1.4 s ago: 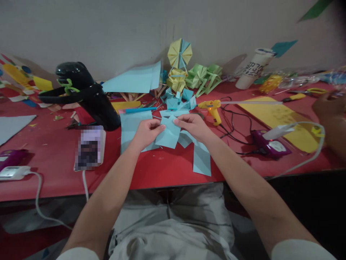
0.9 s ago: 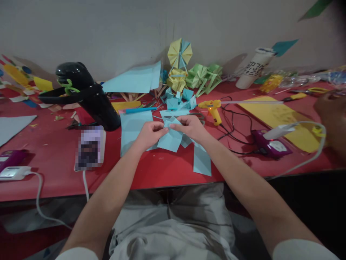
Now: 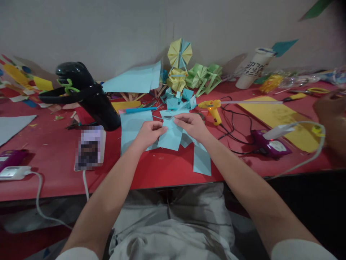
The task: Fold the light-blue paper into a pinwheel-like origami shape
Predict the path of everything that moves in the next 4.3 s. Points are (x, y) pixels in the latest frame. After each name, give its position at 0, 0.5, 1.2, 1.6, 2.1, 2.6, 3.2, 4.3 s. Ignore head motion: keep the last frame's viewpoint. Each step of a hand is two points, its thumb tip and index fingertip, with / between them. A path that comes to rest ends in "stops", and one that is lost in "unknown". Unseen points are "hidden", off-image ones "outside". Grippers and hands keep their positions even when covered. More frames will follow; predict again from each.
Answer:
light-blue origami paper: (171, 135) (171, 136) (166, 130) (168, 125) (168, 123) (167, 126) stops
left hand: (170, 128)/(165, 132) (171, 130)/(166, 134) (162, 123)/(160, 113) (158, 117)/(163, 119) (163, 122)/(161, 124) (162, 125)/(165, 122) (162, 125)/(161, 121) (161, 125)/(161, 125)
right hand: (173, 121)/(172, 121) (173, 119)/(175, 124) (178, 122)/(174, 121) (174, 125)/(169, 124) (168, 129)/(175, 132) (174, 121)/(175, 118) (174, 122)/(175, 118) (173, 121)/(179, 123)

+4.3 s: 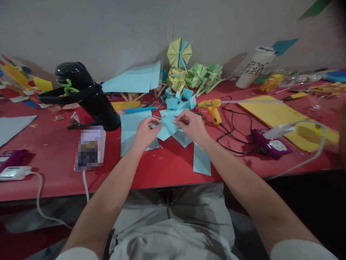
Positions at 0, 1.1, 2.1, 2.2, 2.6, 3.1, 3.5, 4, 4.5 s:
left hand: (161, 125)/(160, 124) (160, 123)/(161, 119) (161, 121)/(161, 117) (163, 124)/(162, 118) (160, 121)/(162, 116) (163, 125)/(167, 119) (170, 130)/(174, 121) (170, 120)/(172, 118) (164, 122)/(163, 119)
right hand: (173, 121)/(179, 122) (168, 132)/(170, 132) (170, 129)/(162, 127) (170, 129)/(162, 127) (167, 127)/(167, 127) (174, 123)/(174, 120) (175, 120)/(175, 117) (178, 120)/(168, 114) (175, 122)/(167, 119)

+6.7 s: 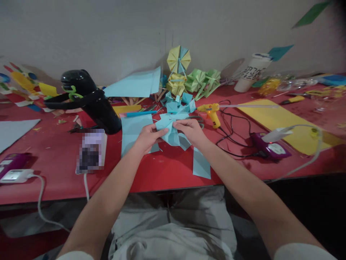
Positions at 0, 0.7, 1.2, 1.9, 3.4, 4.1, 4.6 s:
right hand: (172, 123)/(174, 130) (173, 123)/(174, 128) (172, 123)/(176, 129) (173, 123)/(174, 128) (177, 117)/(180, 128) (177, 118)/(180, 128) (171, 123)/(177, 133)

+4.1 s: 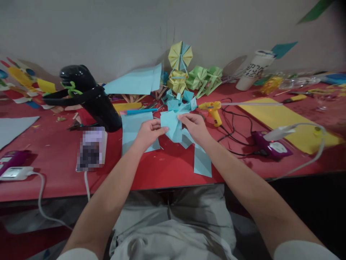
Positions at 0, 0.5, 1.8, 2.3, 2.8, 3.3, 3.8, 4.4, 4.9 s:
right hand: (179, 115)/(182, 126) (172, 120)/(179, 131) (176, 117)/(182, 128) (176, 117)/(181, 127) (176, 118)/(179, 127) (168, 128)/(169, 128) (172, 120)/(181, 131) (178, 114)/(185, 127) (172, 122)/(180, 129)

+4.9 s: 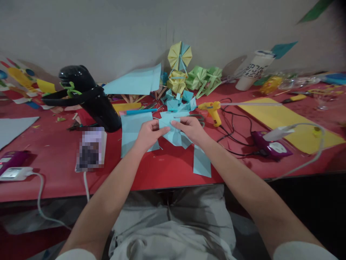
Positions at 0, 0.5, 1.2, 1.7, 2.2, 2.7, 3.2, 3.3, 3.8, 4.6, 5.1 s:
light-blue origami paper: (171, 129) (171, 124) (167, 121) (169, 129) (169, 128) (172, 136) (168, 127) (168, 126) (169, 126) (167, 126) (162, 121)
left hand: (172, 129)/(169, 125) (171, 129)/(167, 127) (163, 122)/(160, 118) (166, 129)/(167, 123) (165, 126)/(161, 124) (171, 129)/(169, 130) (165, 124)/(163, 124) (165, 124)/(164, 125) (171, 133)/(166, 127) (165, 126)/(167, 122) (158, 121)/(156, 119)
right hand: (172, 122)/(180, 130) (174, 118)/(190, 127) (170, 126)/(174, 126) (171, 125)/(171, 121) (175, 116)/(171, 117) (171, 129)/(166, 126) (171, 123)/(177, 129) (168, 126)/(176, 131) (172, 125)/(172, 128) (168, 128)/(166, 128) (167, 130)/(159, 126)

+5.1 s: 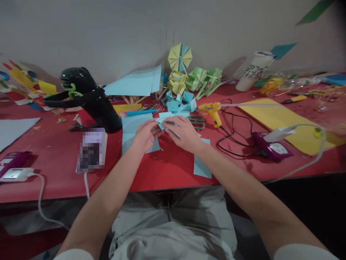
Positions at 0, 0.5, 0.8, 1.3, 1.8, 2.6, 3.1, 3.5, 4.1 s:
light-blue origami paper: (163, 122) (163, 120) (169, 122) (170, 123) (170, 123) (170, 126) (167, 132) stops
left hand: (159, 122)/(157, 121) (160, 120)/(157, 120) (165, 122)/(161, 121) (167, 125)/(163, 121) (166, 125)/(162, 122) (170, 134)/(167, 134) (174, 135)/(170, 129) (175, 137)/(172, 134) (172, 132)/(170, 132)
right hand: (168, 131)/(160, 127) (165, 131)/(161, 118) (170, 122)/(170, 126) (170, 124)/(176, 128) (171, 124)/(178, 128) (174, 119)/(185, 129) (169, 125)/(182, 134) (171, 123)/(176, 131) (168, 127)/(177, 133)

